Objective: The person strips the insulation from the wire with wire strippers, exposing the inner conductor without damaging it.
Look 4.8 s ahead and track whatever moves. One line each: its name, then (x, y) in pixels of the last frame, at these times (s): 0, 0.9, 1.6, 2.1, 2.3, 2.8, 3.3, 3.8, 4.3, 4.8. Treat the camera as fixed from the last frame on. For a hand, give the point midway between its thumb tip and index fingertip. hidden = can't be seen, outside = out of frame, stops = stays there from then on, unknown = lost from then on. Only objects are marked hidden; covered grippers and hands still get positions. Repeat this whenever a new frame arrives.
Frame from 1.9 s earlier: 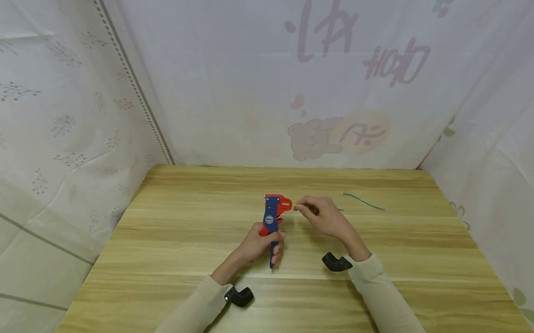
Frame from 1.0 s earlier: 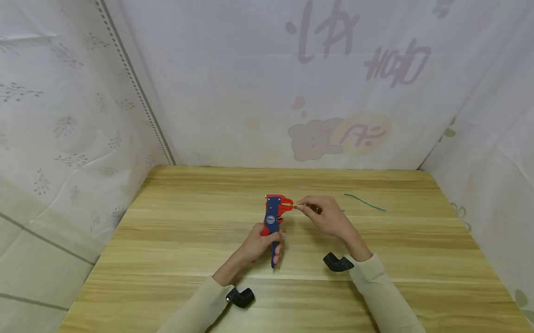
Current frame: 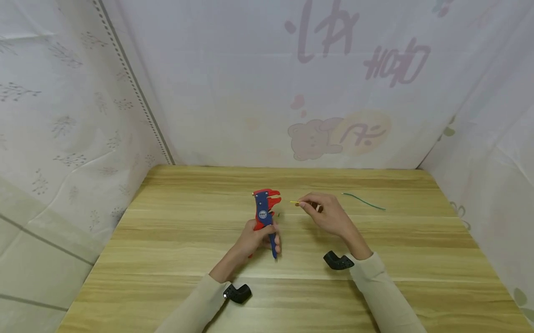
short yellow wire: (302, 204) (316, 198) (333, 197) (345, 197) (348, 197) (354, 198) (354, 199) (353, 200) hidden hidden
right hand: (293, 206) (309, 199) (326, 197) (336, 197) (340, 198) (351, 200) (352, 201) (350, 201) (339, 200) (328, 204)

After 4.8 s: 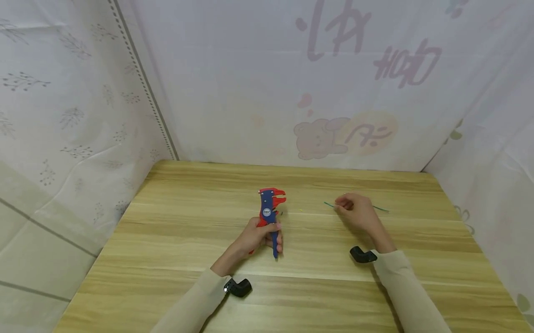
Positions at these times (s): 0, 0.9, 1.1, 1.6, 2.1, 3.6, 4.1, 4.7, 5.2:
short green wire: (335, 207) (336, 207) (336, 206) (335, 203) (334, 201) (324, 199) (318, 200) (314, 201) (310, 203)
right hand: (332, 206) (331, 208) (331, 207) (331, 204) (327, 202) (316, 201) (312, 203) (307, 204) (304, 206)

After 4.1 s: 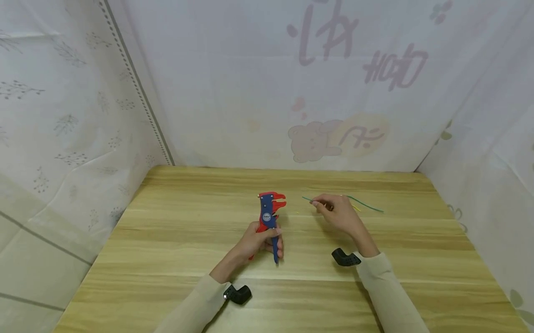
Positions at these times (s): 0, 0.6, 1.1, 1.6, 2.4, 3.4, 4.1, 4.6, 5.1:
short green wire: (314, 202) (309, 203) (305, 205) (303, 206) stops
right hand: (308, 204) (303, 206) (300, 208) (298, 209) stops

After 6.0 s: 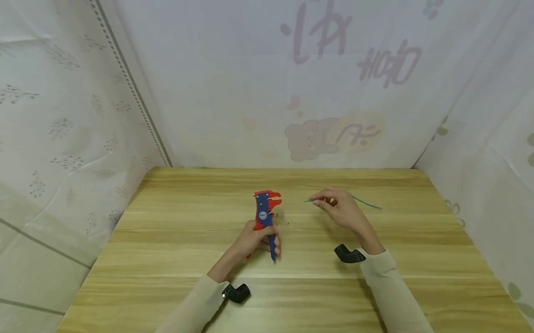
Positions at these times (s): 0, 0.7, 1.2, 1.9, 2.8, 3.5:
red and blue wire stripper: (263, 216) (260, 213) (251, 212) (244, 213) (241, 217) hidden
short green wire: (315, 201) (325, 198) (329, 198) (337, 198) (345, 204) hidden
left hand: (272, 231) (269, 229) (261, 227) (250, 223) (242, 225) unknown
right hand: (307, 202) (317, 200) (322, 200) (329, 200) (338, 207) unknown

